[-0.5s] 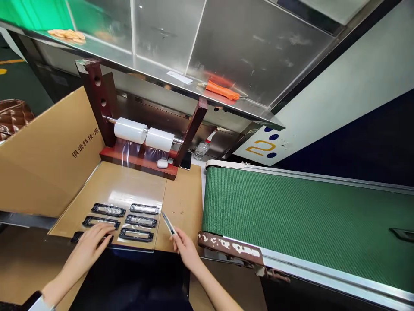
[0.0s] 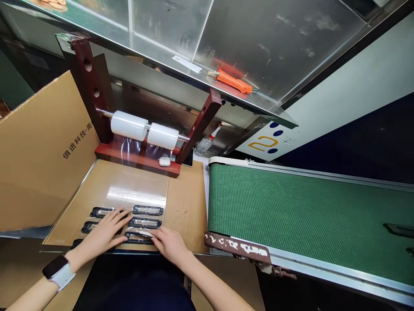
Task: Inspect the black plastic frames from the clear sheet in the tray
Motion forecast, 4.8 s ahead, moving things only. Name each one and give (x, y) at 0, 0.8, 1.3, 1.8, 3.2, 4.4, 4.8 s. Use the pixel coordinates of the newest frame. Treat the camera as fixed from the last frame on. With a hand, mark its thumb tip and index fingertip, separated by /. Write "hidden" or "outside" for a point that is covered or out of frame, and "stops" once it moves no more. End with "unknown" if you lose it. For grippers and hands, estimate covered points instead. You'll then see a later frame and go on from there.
white utility knife: (149, 234) (149, 230) (177, 234) (146, 217) (119, 235) (131, 236) (114, 220)
left hand: (126, 234)/(134, 215) (127, 234)/(134, 215) (128, 231)/(134, 212) (131, 218)/(137, 203) (76, 237)/(87, 215) (77, 235)/(91, 214) (89, 218)/(98, 203)
right hand: (154, 239)/(150, 232) (157, 233)/(152, 230) (183, 235)/(179, 233) (150, 219)/(147, 215) (125, 239)/(123, 232) (136, 237)/(136, 240) (114, 225)/(114, 220)

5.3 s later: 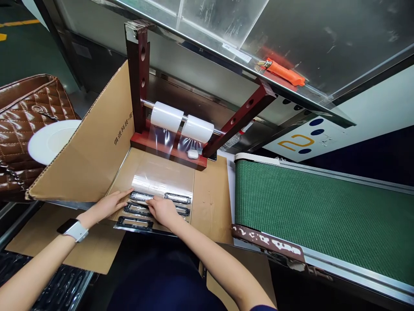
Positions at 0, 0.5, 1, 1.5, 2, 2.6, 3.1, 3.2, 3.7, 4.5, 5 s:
white utility knife: (144, 202) (168, 208) (206, 209) (209, 217) stops
black plastic frame: (135, 223) (135, 223) (135, 223) (134, 220) (134, 262) (83, 294) (51, 283) (53, 280) (48, 292) outside outside
left hand: (128, 200)/(133, 188) (128, 200)/(132, 188) (113, 224)/(114, 224) (130, 230)/(130, 228) (118, 271)/(119, 268) outside outside outside outside/(22, 304) outside outside
right hand: (149, 205)/(147, 203) (173, 211)/(171, 211) (205, 217)/(200, 207) (147, 233)/(142, 217) (145, 285)/(142, 270) outside outside outside outside outside outside

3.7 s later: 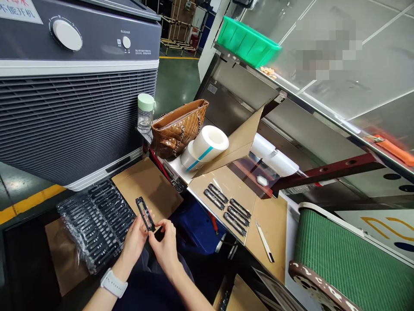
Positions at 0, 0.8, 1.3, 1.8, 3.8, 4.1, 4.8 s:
black plastic frame: (146, 215) (149, 256) (144, 253) (134, 269) hidden hidden hidden
black plastic frame: (214, 200) (214, 200) (214, 200) (214, 200) (214, 200) (216, 201) (179, 227)
left hand: (141, 213)/(146, 211) (146, 248)/(156, 246) (146, 260)/(147, 250) (132, 277)/(135, 265) unknown
right hand: (153, 234)/(156, 226) (158, 232)/(146, 227) (148, 245)/(149, 234) (146, 259)/(144, 251) (224, 209)/(226, 200) (223, 210)/(221, 200) (185, 242)/(185, 233)

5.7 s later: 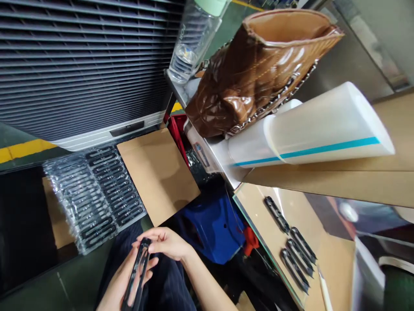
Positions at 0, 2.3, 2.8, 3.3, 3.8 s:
black plastic frame: (294, 270) (296, 269) (257, 297) outside outside
right hand: (147, 251)/(136, 239) (311, 298)/(313, 281) outside outside outside

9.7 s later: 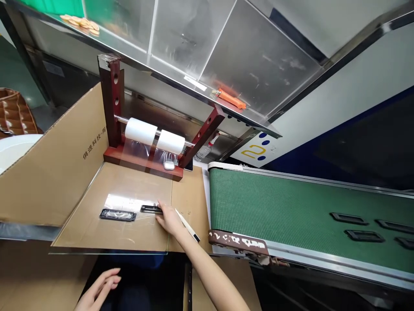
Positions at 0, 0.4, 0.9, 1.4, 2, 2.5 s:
black plastic frame: (118, 215) (118, 215) (118, 215) (118, 215) (118, 213) (102, 228)
black plastic frame: (153, 209) (154, 212) (148, 239) (135, 248) stops
left hand: (109, 279)/(116, 271) (142, 226)/(143, 224) (131, 247)/(135, 242) (96, 261)/(101, 249) (94, 236)/(97, 230) (94, 229)/(97, 229)
right hand: (158, 218)/(157, 200) (158, 218)/(158, 199) (153, 248)/(151, 227) (135, 239)/(136, 219) (126, 219)/(127, 200) (107, 235)/(112, 213)

